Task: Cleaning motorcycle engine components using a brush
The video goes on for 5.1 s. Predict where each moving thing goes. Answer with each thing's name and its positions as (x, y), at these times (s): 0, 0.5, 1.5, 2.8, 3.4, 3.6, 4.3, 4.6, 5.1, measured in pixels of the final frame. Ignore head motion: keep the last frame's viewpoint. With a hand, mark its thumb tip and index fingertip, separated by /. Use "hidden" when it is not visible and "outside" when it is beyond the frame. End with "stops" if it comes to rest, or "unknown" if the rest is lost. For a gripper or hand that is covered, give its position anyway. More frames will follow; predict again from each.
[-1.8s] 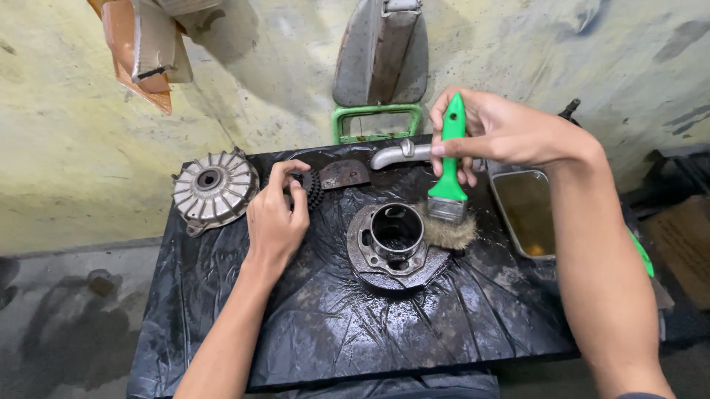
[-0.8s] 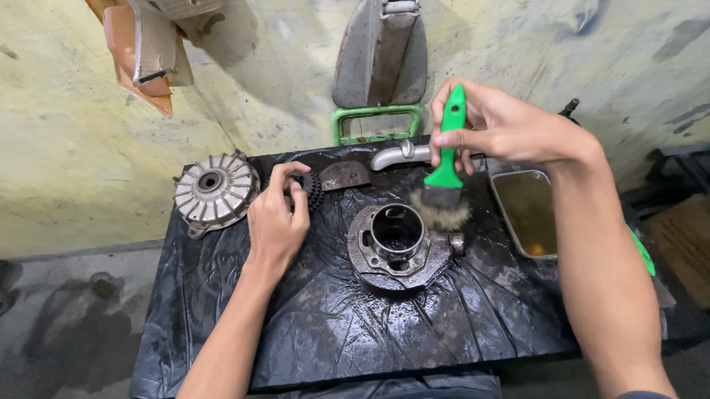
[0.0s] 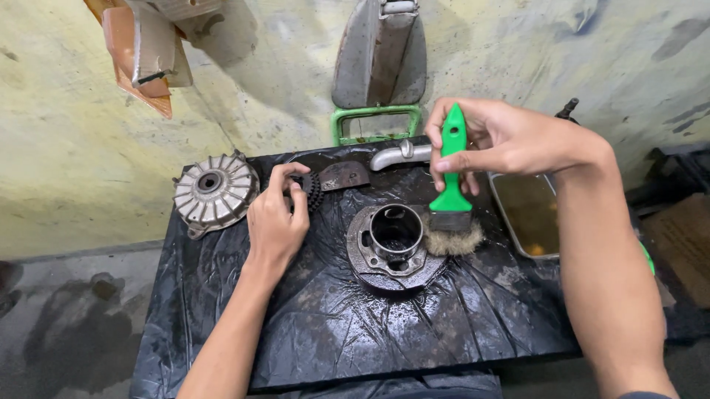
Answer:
green-handled paintbrush with frayed bristles: (451, 191) (450, 183) (438, 158) (379, 232) (402, 243) (401, 244) (452, 215) (444, 228) (420, 241)
right hand: (440, 164)/(436, 148) (434, 158)/(436, 144) (428, 126)/(435, 110) (385, 229)/(383, 203) (404, 232)/(398, 223) (409, 235)/(398, 221) (463, 201)/(447, 187) (444, 209)/(436, 203) (404, 235)/(406, 241)

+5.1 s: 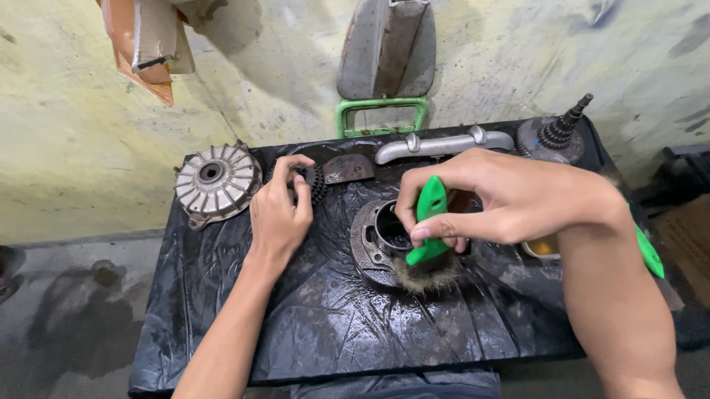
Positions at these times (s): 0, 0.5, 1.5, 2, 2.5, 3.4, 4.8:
green-handled paintbrush with frayed bristles: (428, 239) (422, 247) (449, 220) (429, 240) (419, 245) (461, 238) (514, 283)
right hand: (412, 233)/(413, 239) (407, 251)/(399, 245) (423, 215)/(425, 211) (416, 239)/(411, 236) (406, 242)/(405, 241) (427, 225)/(410, 206) (558, 275)/(579, 271)

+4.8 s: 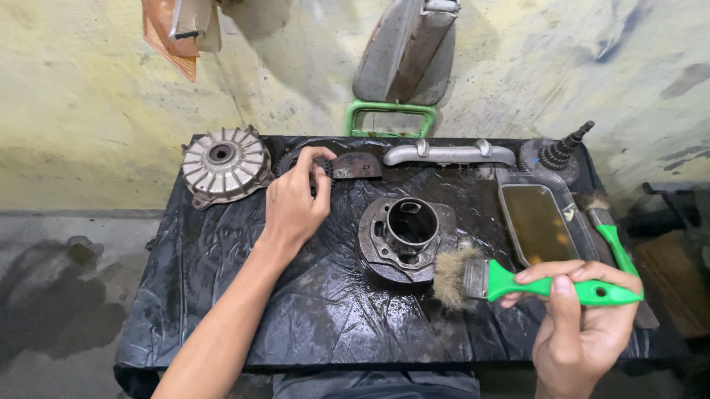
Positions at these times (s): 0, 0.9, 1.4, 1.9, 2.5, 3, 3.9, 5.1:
green-handled paintbrush with frayed bristles: (519, 284) (508, 279) (475, 223) (475, 211) (491, 182) (485, 182) (484, 189) (492, 197)
right hand: (563, 279)/(582, 277) (554, 263)/(564, 251) (476, 178)/(461, 159) (483, 166)/(473, 150) (514, 143)/(513, 133) (513, 142)/(506, 130) (508, 147)/(502, 141) (516, 149)/(521, 141)

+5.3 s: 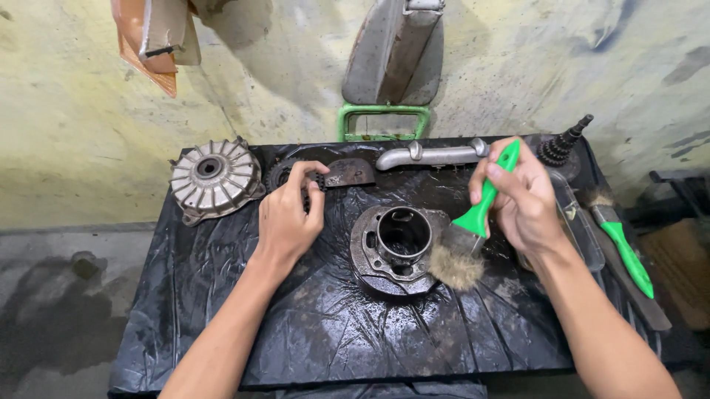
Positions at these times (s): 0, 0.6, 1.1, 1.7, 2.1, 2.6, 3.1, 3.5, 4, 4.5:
green-handled paintbrush with frayed bristles: (476, 217) (479, 215) (490, 198) (482, 196) (477, 189) (481, 187) (477, 188) (472, 187) (492, 169) (482, 193)
right hand: (493, 164)/(494, 155) (496, 162)/(498, 154) (513, 150)/(520, 142) (505, 151)/(504, 139) (504, 149)/(501, 140) (512, 145)/(510, 138) (506, 147)/(503, 142) (502, 150)/(499, 145) (539, 135)/(538, 132) (518, 145)/(513, 144)

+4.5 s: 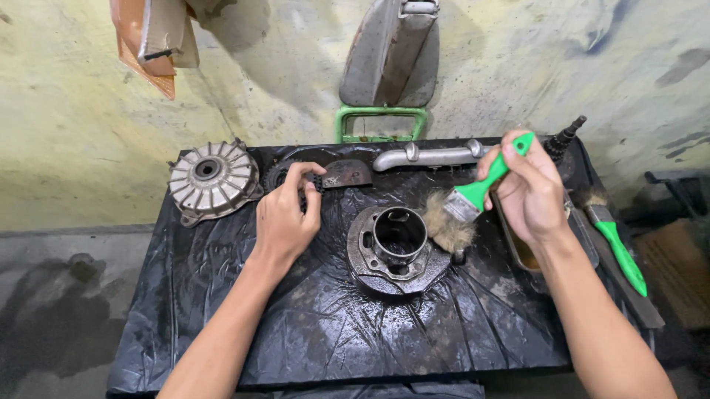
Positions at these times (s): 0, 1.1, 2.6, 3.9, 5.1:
green-handled paintbrush with frayed bristles: (476, 192) (474, 200) (516, 264) (505, 262) (502, 288)
right hand: (511, 144)/(506, 143) (501, 151)/(501, 146) (560, 254)/(587, 254) (544, 241)/(569, 238) (540, 274)/(572, 274)

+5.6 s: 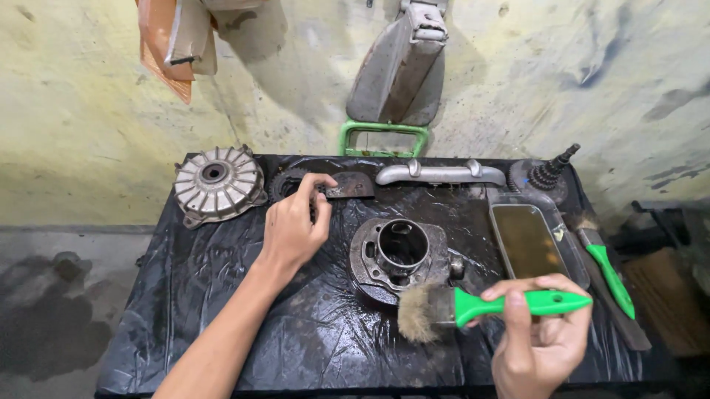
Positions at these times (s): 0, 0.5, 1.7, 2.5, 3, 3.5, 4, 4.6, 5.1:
green-handled paintbrush with frayed bristles: (481, 306) (486, 298) (483, 284) (503, 279) (492, 287) (491, 280) (483, 261) (497, 254) (500, 243)
right hand: (515, 293)/(541, 286) (522, 280)/(548, 278) (513, 260)/(530, 243) (541, 257)/(562, 247) (526, 264)/(547, 250) (521, 256)/(543, 245) (508, 228)/(519, 210) (523, 219)/(539, 206) (526, 208)/(546, 193)

